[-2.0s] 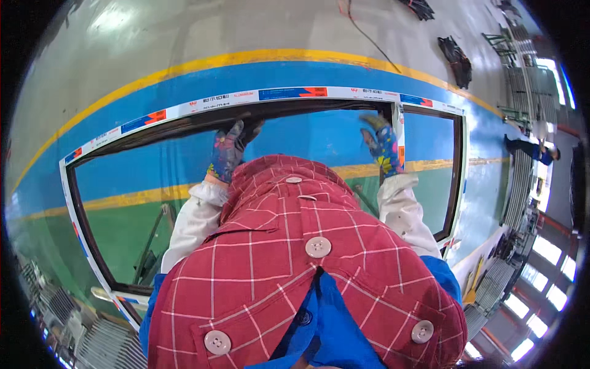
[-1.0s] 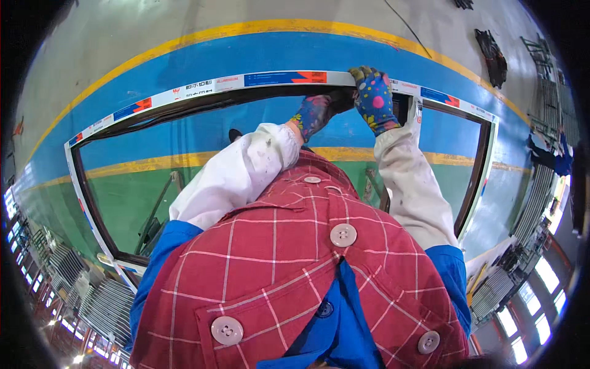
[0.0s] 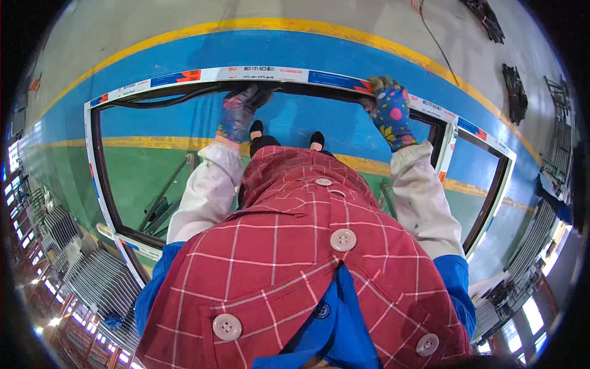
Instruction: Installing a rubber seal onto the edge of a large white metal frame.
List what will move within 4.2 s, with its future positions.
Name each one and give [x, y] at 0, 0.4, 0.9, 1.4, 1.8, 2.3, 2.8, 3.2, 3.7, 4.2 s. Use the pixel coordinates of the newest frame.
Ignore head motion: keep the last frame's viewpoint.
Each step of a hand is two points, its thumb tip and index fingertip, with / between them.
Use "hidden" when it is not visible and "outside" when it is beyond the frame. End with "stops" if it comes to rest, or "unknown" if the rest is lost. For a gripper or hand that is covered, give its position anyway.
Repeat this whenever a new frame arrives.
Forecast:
black rubber seal strip: [272, 88] [272, 87] [270, 88] [266, 87] [270, 86] [273, 87] [275, 85] [258, 85] [255, 85] [249, 85]
left hand: [251, 85]/[259, 80] [270, 87]/[280, 81] [276, 87]/[284, 82] [287, 86]/[298, 82] [215, 87]/[225, 81] [264, 92]/[270, 70] [243, 76]/[250, 65] [242, 80]/[250, 60] [214, 102]/[216, 97] [215, 86]/[223, 80]
right hand: [369, 98]/[371, 79] [354, 91]/[352, 74] [343, 94]/[342, 67] [326, 89]/[320, 63] [317, 89]/[311, 62] [293, 86]/[291, 63] [296, 86]/[292, 65] [261, 84]/[256, 62] stops

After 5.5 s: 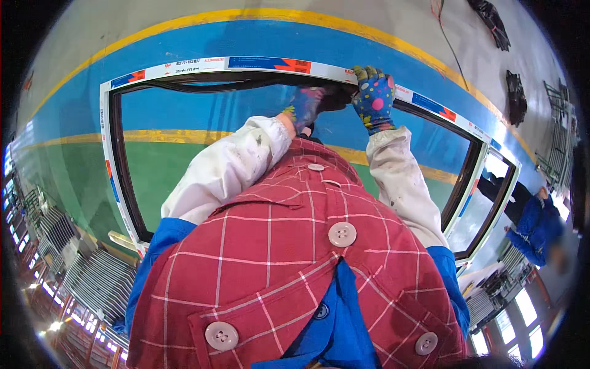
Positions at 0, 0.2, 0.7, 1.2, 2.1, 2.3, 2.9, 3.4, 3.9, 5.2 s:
black rubber seal strip: [350, 90] [341, 87] [328, 85] [318, 83] [281, 79] [290, 82] [277, 75] [287, 81] [306, 81] [280, 79]
left hand: [319, 102]/[325, 91] [271, 77]/[277, 71] [287, 81]/[297, 75] [292, 88]/[299, 79] [235, 77]/[245, 71] [245, 73]/[256, 67] [241, 74]/[250, 66] [235, 68]/[240, 59] [230, 75]/[238, 68] [209, 91]/[213, 82]
right hand: [355, 88]/[355, 69] [349, 87]/[347, 68] [338, 82]/[335, 61] [315, 77]/[313, 57] [282, 73]/[280, 55] [287, 65]/[287, 47] [242, 75]/[232, 41] [266, 10]/outside [265, 70]/[259, 52] [225, 75]/[218, 54]

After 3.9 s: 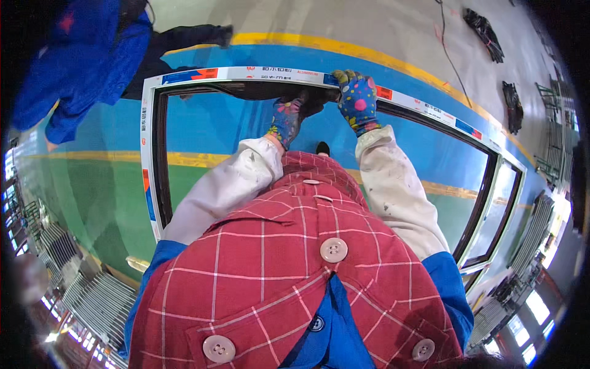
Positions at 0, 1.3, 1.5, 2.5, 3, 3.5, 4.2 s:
black rubber seal strip: [380, 106] [348, 102] [341, 103] [320, 96] [310, 92] [280, 92] [280, 92]
left hand: [307, 93]/[311, 87] [269, 108]/[273, 99] [263, 110]/[271, 102] [243, 108]/[249, 101] [220, 85]/[224, 61] [254, 70]/[253, 65] [249, 276]/[241, 279]
right hand: [338, 92]/[335, 74] [298, 92]/[294, 70] [288, 90]/[283, 69] [259, 83]/[253, 67] [251, 82]/[247, 65] [251, 84]/[259, 67] [218, 102]/[202, 92]

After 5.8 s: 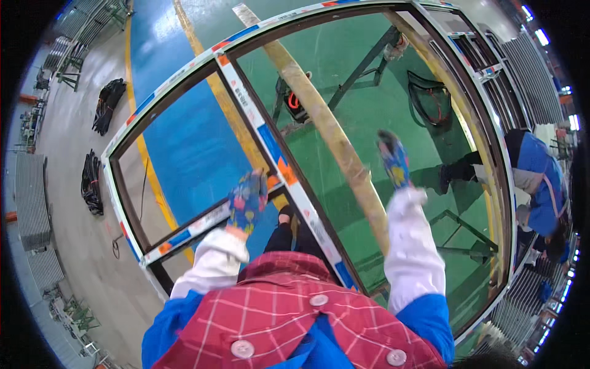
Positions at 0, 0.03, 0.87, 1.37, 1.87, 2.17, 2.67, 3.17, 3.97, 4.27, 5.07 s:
red-handled roller with white wheel: hidden hidden [313, 64] [295, 205] [297, 289] [341, 298] [310, 234] [304, 227] [332, 278] [308, 256] [366, 343]
left hand: [247, 181]/[247, 175] [253, 181]/[252, 174] [258, 188]/[258, 177] [280, 228]/[272, 200] [300, 287]/[304, 278] [346, 300]/[345, 294] [317, 243]/[318, 239] [309, 222]/[315, 217] [335, 278]/[336, 270] [312, 252]/[317, 252] [371, 341]/[378, 332]
right hand: [372, 146]/[373, 135] [363, 126]/[365, 115] [321, 58]/[324, 55] [331, 226]/[339, 218] [343, 274]/[349, 259] [350, 249]/[351, 241] [353, 239]/[349, 240] [348, 230]/[352, 217] [370, 257]/[369, 247] [366, 252]/[365, 240] [372, 253]/[372, 246]

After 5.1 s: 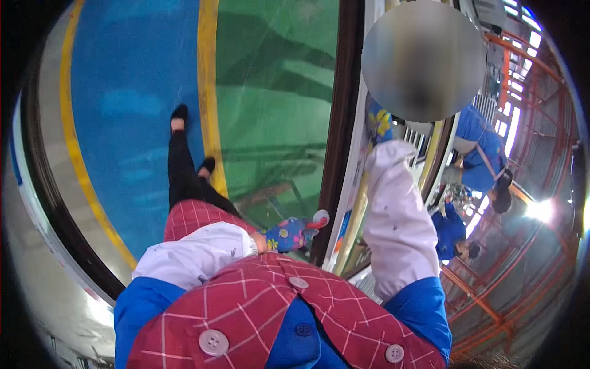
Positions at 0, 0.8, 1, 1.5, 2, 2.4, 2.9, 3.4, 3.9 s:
red-handled roller with white wheel: [300, 232] [312, 216] [325, 136] [317, 113] [311, 227] [311, 202] [310, 189] [313, 210] [348, 174]
left hand: [312, 228]/[321, 215] [319, 207]/[326, 201] [379, 159]/[370, 162] [343, 115]/[335, 129] [320, 229]/[319, 224] [319, 203]/[324, 194] [321, 182]/[316, 176] [322, 223]/[311, 212] [342, 139]/[353, 135]
right hand: [370, 79]/[367, 77] [383, 98]/[381, 94] [434, 110]/[432, 110] [372, 89]/[374, 85] [365, 126]/[357, 125] [343, 139]/[339, 134] [344, 146]/[339, 140] [349, 155]/[353, 145] [349, 190]/[340, 184]

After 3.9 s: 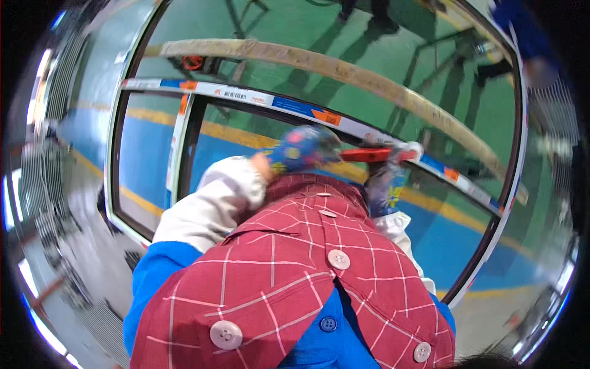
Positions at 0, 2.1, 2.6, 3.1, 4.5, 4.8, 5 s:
red-handled roller with white wheel: [364, 154] [441, 189] [466, 200] [433, 200] [465, 197] [442, 201] [444, 195]
left hand: [331, 153]/[335, 136] [427, 166]/[439, 156] [458, 186]/[483, 184] [453, 179]/[477, 173] [466, 159]/[466, 160] [458, 165]/[467, 168] [457, 169]/[468, 165]
right hand: [386, 152]/[382, 151] [449, 183]/[451, 185] [473, 193]/[470, 193] [447, 198]/[441, 191] [477, 192]/[472, 188] [452, 195]/[446, 192] [453, 189]/[450, 189]

